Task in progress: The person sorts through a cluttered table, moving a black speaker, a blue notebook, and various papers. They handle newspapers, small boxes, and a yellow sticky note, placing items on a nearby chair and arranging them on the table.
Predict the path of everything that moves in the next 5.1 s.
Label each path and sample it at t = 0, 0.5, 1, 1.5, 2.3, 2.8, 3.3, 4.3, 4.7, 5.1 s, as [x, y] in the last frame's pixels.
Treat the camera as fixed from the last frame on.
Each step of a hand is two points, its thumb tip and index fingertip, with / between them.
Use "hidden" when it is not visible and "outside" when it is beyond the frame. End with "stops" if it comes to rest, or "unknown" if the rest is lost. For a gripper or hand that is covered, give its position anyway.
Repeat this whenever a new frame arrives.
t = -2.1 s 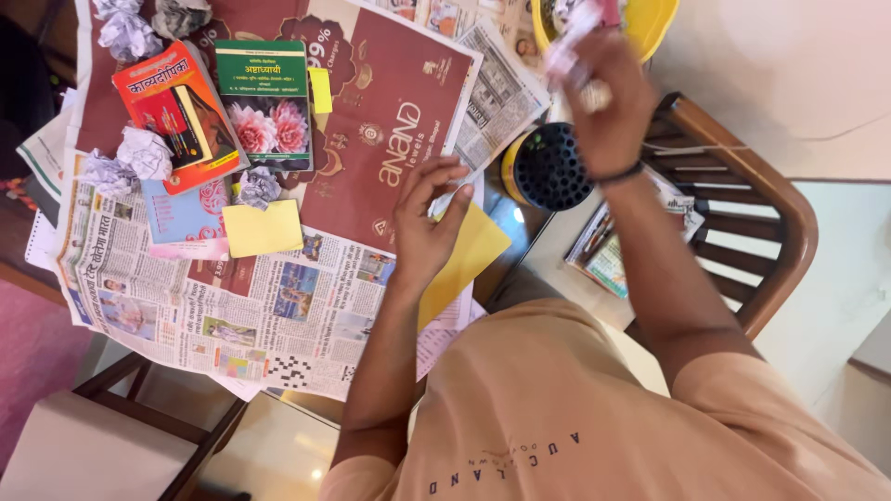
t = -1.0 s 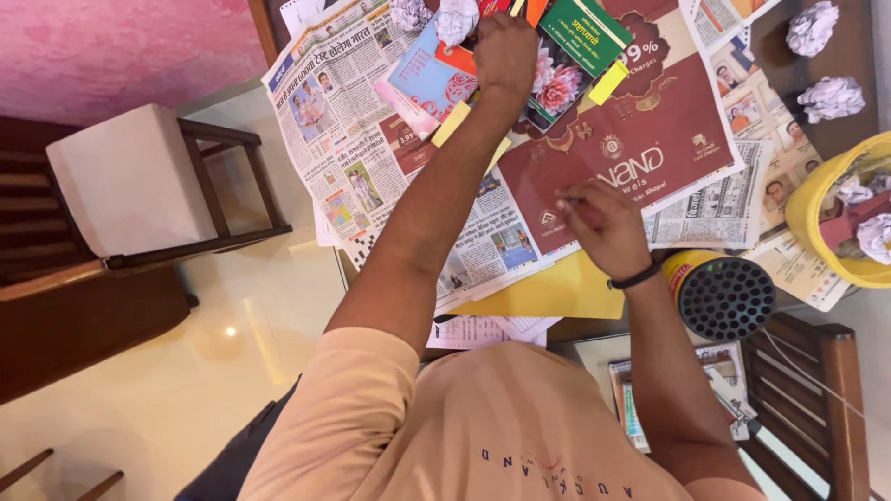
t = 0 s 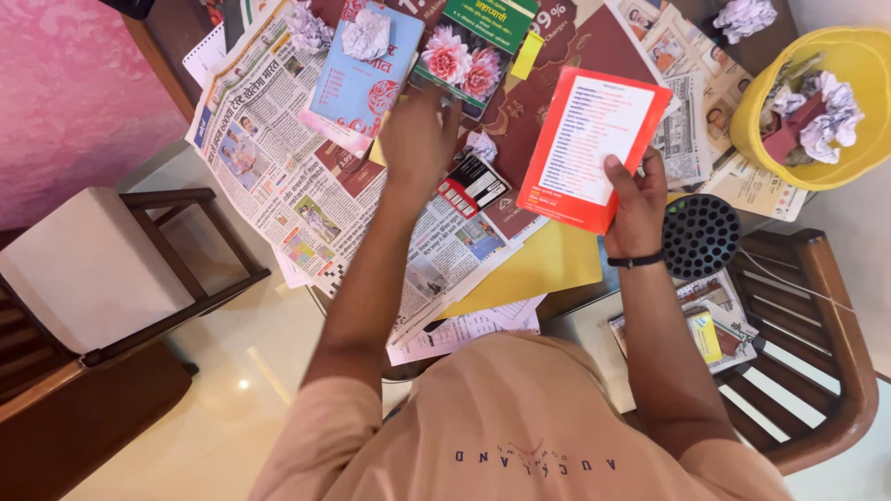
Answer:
red-orange book: [594, 147] [597, 151] [558, 216] [621, 341] [650, 375] [686, 395] stops
green book with flowers: [473, 49] [477, 40] [488, 200] [622, 366] [677, 345] [718, 363] stops
light blue book: [365, 70] [365, 70] [365, 70] [365, 70] [365, 70] [365, 70] [365, 70] [409, 173] [419, 188] [419, 188]
crumpled white paper ball: [366, 35] [366, 35] [366, 35] [366, 35] [366, 35] [366, 35] [366, 35] [366, 35] [485, 184] [477, 204]
left hand: [455, 107]/[443, 92] [478, 46]/[460, 4] [479, 201]/[453, 164] [612, 383]/[615, 327] [653, 338]/[669, 319] [693, 414]/[701, 405] [441, 238]/[440, 227] [379, 216]/[364, 204] [475, 200]/[472, 174] [445, 189]/[448, 181]
right hand: [608, 161]/[622, 148] [612, 163]/[616, 140] [532, 225]/[548, 186] [649, 392]/[662, 360] [681, 363]/[691, 367] [714, 402]/[734, 399] [528, 291]/[530, 281] [461, 236]/[462, 231] [481, 229]/[486, 219] [456, 222]/[457, 190]

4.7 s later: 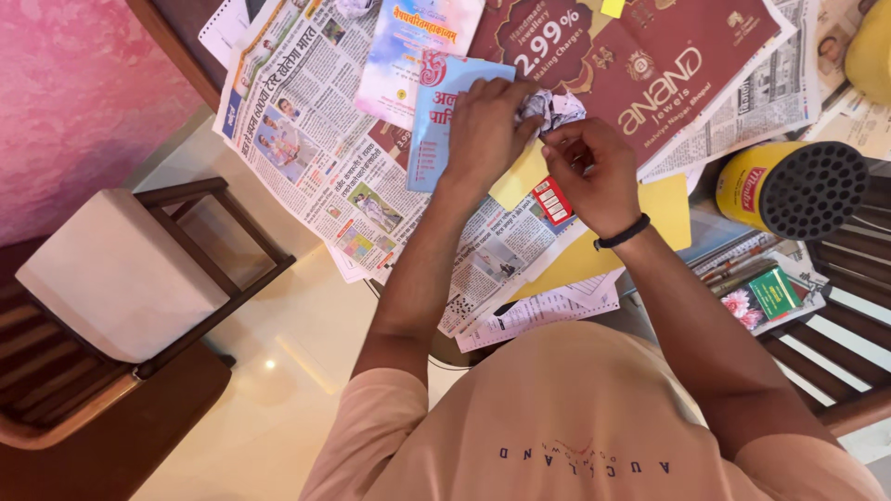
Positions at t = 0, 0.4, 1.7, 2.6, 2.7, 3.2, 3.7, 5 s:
light blue book: [452, 122] [452, 122] [452, 122] [452, 102] [454, 103] [397, 65] [375, 55] [384, 93]
pale yellow sticky note pad: [519, 178] [519, 178] [519, 178] [519, 178] [519, 178] [504, 180] [516, 158] [532, 155]
narrow neon yellow sticky notes: [461, 64] [461, 64] [461, 64] [461, 64] [461, 64] [461, 64] [461, 64] [468, 148]
crumpled white paper ball: [536, 106] [528, 126] outside hidden hidden hidden hidden hidden
left hand: [535, 118]/[532, 86] [498, 107]/[501, 98] outside [445, 152]/[416, 133] [424, 147]/[392, 130] [360, 64]/[339, 46] [415, 92]/[405, 82] [452, 165]/[443, 147]
right hand: [546, 150]/[552, 137] [519, 141]/[524, 98] outside [579, 179]/[583, 150] [538, 177]/[534, 144] [520, 165]/[512, 148] [539, 143]/[543, 120] [538, 160]/[541, 144]

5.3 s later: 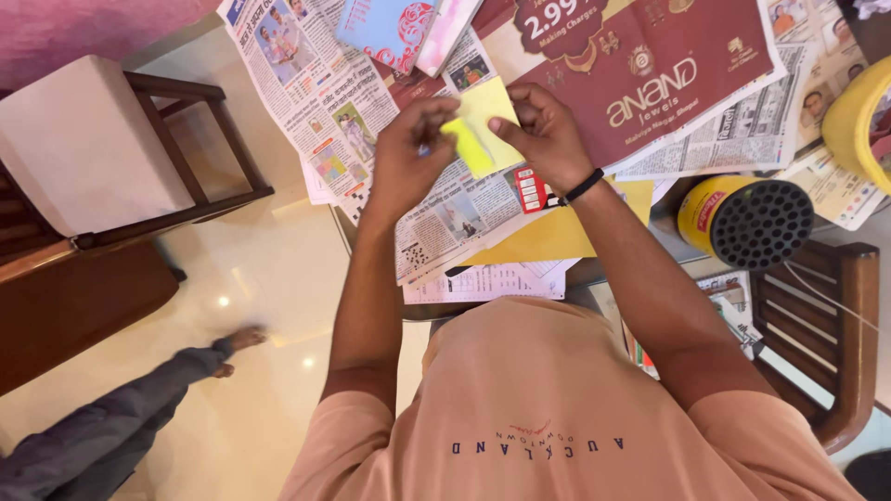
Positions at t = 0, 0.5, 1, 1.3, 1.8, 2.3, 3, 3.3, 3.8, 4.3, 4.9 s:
pale yellow sticky note pad: [490, 122] [482, 164] [492, 187] [461, 165] [318, 34] outside outside stops
narrow neon yellow sticky notes: [469, 147] [454, 150] [468, 168] [430, 158] [277, 41] outside outside stops
left hand: [451, 137]/[450, 104] [453, 135]/[457, 78] [448, 188]/[450, 167] [417, 182]/[416, 165] [282, 68]/[283, 58] outside outside [301, 19]/[296, 8] [486, 124]/[480, 110] [525, 144]/[518, 131] [510, 146]/[505, 136]
right hand: [498, 119]/[500, 100] [479, 143]/[472, 130] [488, 163]/[484, 153] [474, 170]/[480, 147] [338, 56]/[346, 17] outside outside [307, 27]/[304, 4] [532, 181]/[538, 174] [592, 196]/[598, 188] [579, 172]/[586, 165]

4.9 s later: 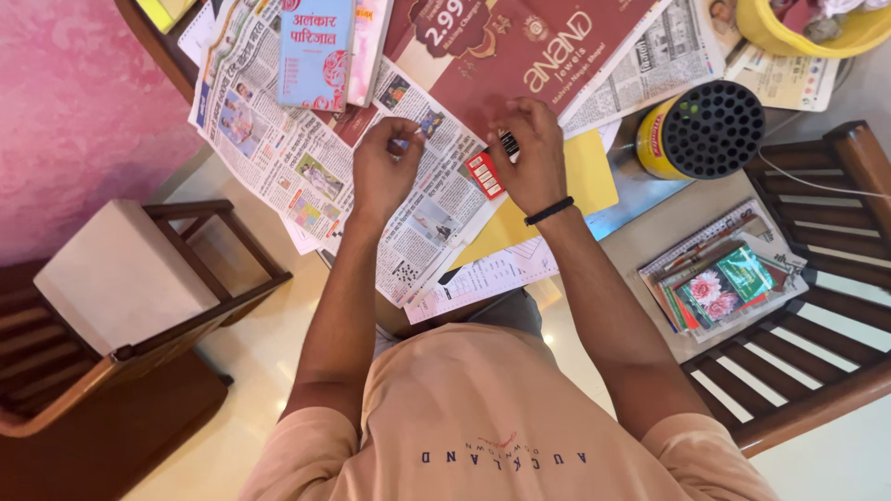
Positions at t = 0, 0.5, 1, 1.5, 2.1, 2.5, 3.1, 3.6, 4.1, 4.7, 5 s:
small red and black packet: [493, 166] [493, 166] [493, 166] [493, 166] [496, 176] [507, 187] [533, 169] [533, 169] [533, 169] [504, 170] [463, 178]
small crumpled paper ball: hidden hidden hidden hidden hidden hidden [508, 197] [750, 122] hidden hidden hidden
left hand: [420, 135]/[413, 128] [431, 144]/[426, 135] [432, 161]/[428, 153] [454, 181]/[447, 162] [478, 190]/[471, 161] [478, 204]/[475, 176] [505, 203]/[501, 180] [534, 190]/[535, 177] [507, 174]/[504, 162] [503, 202]/[490, 156] [482, 201]/[470, 179]
right hand: [495, 137]/[498, 126] [518, 158]/[521, 146] [535, 145]/[536, 136] [526, 164]/[533, 144] [565, 346]/[569, 356] [544, 318]/[544, 325] [525, 187]/[523, 173] [690, 117]/[730, 122] unknown

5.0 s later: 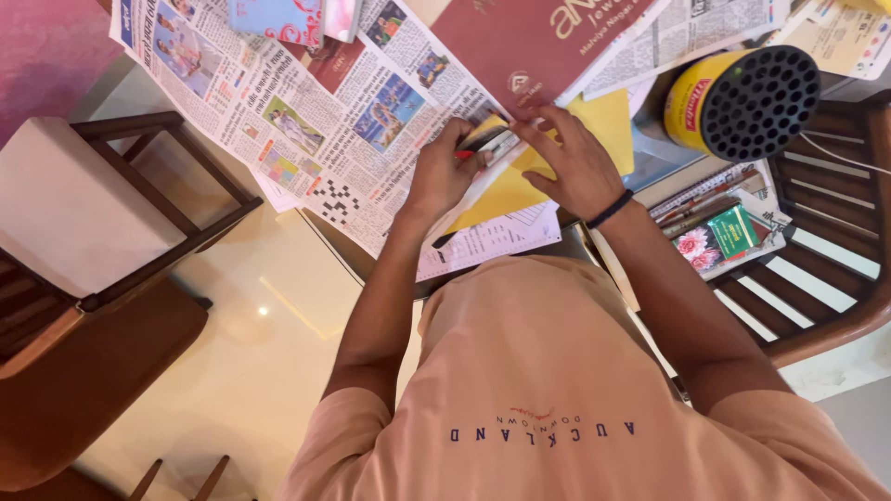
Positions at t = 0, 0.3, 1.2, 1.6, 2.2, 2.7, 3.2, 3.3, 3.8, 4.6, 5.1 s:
light blue book: [276, 17] [276, 17] [276, 17] [276, 17] [276, 17] [276, 17] [276, 17] [276, 17] [276, 17] [276, 17] outside
pink pastel book: [341, 18] [341, 18] [341, 18] [341, 18] [341, 18] [341, 18] [341, 18] [341, 18] [341, 18] [341, 18] outside
small red and black packet: [482, 139] [414, 174] [299, 146] [210, 155] outside outside outside stops
left hand: [489, 159]/[476, 133] [445, 172]/[449, 143] [316, 153]/[308, 131] [221, 154]/[224, 142] [114, 24]/[131, 26] outside outside outside outside outside outside
right hand: [529, 175]/[517, 128] [457, 187]/[448, 167] [344, 124]/[348, 129] [254, 131]/[268, 137] [175, 9]/outside outside outside outside outside outside [276, 10]/outside

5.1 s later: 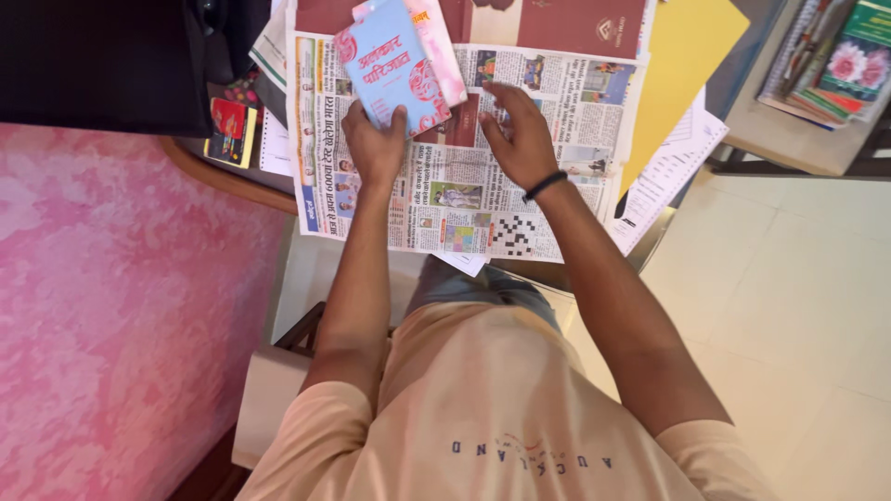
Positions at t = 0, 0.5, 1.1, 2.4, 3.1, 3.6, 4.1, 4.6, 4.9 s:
light blue book: [391, 72] [437, 77] [687, 140] [859, 128] [858, 104] stops
pink pastel book: [440, 53] [456, 149] [691, 228] [851, 182] hidden hidden hidden hidden hidden
newspaper with maroon advert: [473, 56] [473, 56] [473, 56] [473, 56] [473, 56] [473, 56] [473, 56] [431, 111] [452, 108]
left hand: [404, 112]/[371, 99] [438, 105]/[412, 93] [745, 181]/[712, 140] [881, 142]/[866, 110] outside [659, 142]/[658, 138] [547, 173]/[518, 154] [552, 195]/[549, 189] [555, 198]/[543, 189]
right hand: [485, 119]/[487, 91] [487, 128]/[491, 90] [778, 176]/[777, 136] outside outside [757, 91]/[749, 99] [579, 110]/[576, 114] [544, 120]/[556, 92] [546, 105]/[569, 71]

